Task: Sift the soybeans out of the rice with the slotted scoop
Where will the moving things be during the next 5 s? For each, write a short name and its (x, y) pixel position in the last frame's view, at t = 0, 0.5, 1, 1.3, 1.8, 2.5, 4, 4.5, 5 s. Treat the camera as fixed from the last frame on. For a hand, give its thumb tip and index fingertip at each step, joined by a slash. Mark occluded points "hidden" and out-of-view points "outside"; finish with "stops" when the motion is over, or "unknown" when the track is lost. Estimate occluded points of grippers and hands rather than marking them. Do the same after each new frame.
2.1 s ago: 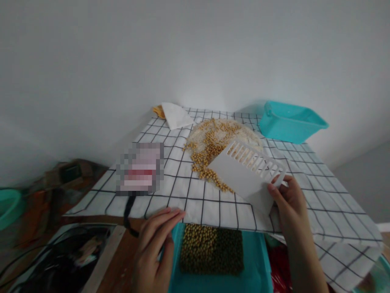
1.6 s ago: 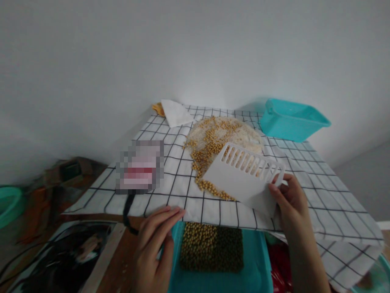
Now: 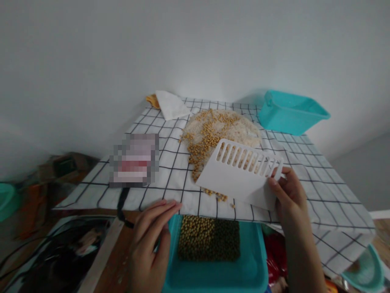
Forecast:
white slotted plastic scoop: (241, 173) (241, 172) (239, 176) (241, 174) (239, 179) (240, 179) (246, 171) (245, 174) (253, 167)
right hand: (268, 179)/(273, 175) (269, 180)/(273, 175) (269, 182)/(272, 178) (269, 181)/(272, 176) (268, 182)/(269, 177) (267, 182)/(269, 177) (270, 177)/(275, 172) (270, 178)/(274, 173) (277, 176)/(282, 173)

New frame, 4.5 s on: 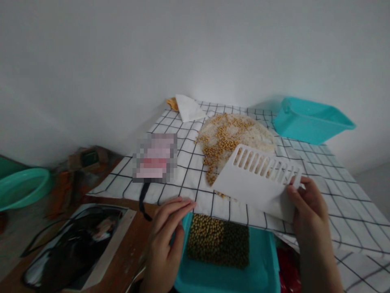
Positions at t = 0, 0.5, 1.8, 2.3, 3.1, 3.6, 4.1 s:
white slotted plastic scoop: (259, 179) (268, 173) (265, 176) (262, 177) stops
right hand: (286, 186)/(290, 181) (295, 185)/(300, 182) (294, 186)/(297, 182) (290, 187)/(293, 183) (288, 187)/(291, 183) stops

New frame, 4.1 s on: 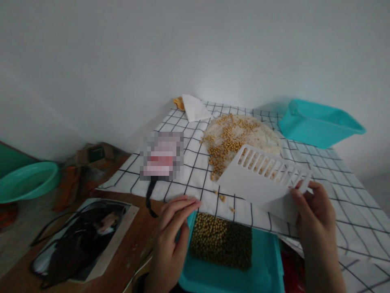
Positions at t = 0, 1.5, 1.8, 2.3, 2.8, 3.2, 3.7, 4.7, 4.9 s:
white slotted plastic scoop: (266, 180) (272, 171) (271, 169) (266, 173) (263, 177) (262, 189) (259, 178) (268, 175) (273, 169)

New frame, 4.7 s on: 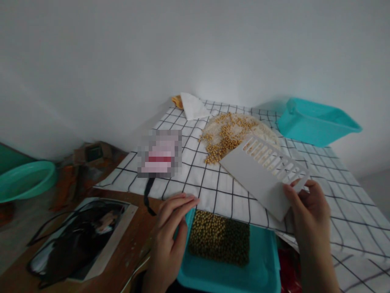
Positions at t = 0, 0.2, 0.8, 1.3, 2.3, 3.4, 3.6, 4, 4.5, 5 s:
white slotted plastic scoop: (265, 173) (270, 167) (266, 167) (264, 170) (259, 174) stops

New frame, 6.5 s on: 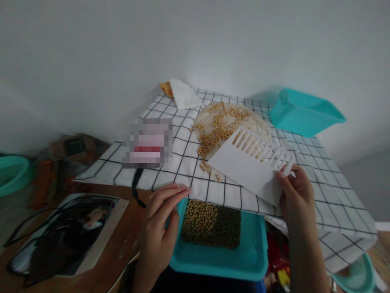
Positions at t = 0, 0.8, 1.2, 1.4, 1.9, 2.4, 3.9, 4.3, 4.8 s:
white slotted plastic scoop: (252, 164) (274, 148) (269, 133) (263, 131) (259, 131) (252, 133) (254, 147) (248, 151) (249, 155)
left hand: (175, 205)/(191, 192) (175, 209)/(192, 194) (176, 211)/(193, 195) (176, 211)/(192, 196) (176, 210)/(193, 197) (179, 212)/(195, 197) (180, 214)/(195, 199) (180, 215)/(196, 200) (175, 210)/(194, 200)
right hand: (278, 173)/(281, 169) (294, 163)/(297, 162) (288, 142)/(293, 142) (278, 141)/(283, 140) (275, 141)/(279, 139) (272, 144)/(277, 140) (282, 163)/(284, 155) (279, 169)/(280, 160) (278, 169)/(278, 161)

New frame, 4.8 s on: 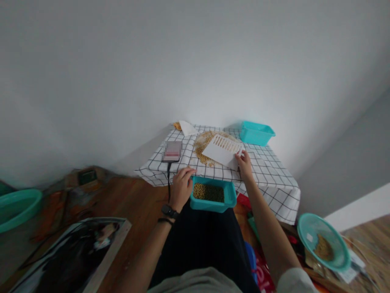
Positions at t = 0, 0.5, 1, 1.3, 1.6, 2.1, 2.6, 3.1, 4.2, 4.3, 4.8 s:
left hand: (189, 179)/(198, 172) (186, 168)/(189, 162) (196, 171)/(200, 173) (199, 184)/(204, 184) (188, 179)/(192, 177) (178, 180)/(185, 167) (177, 184)/(186, 167) (177, 184)/(186, 167) (182, 180)/(186, 167) stops

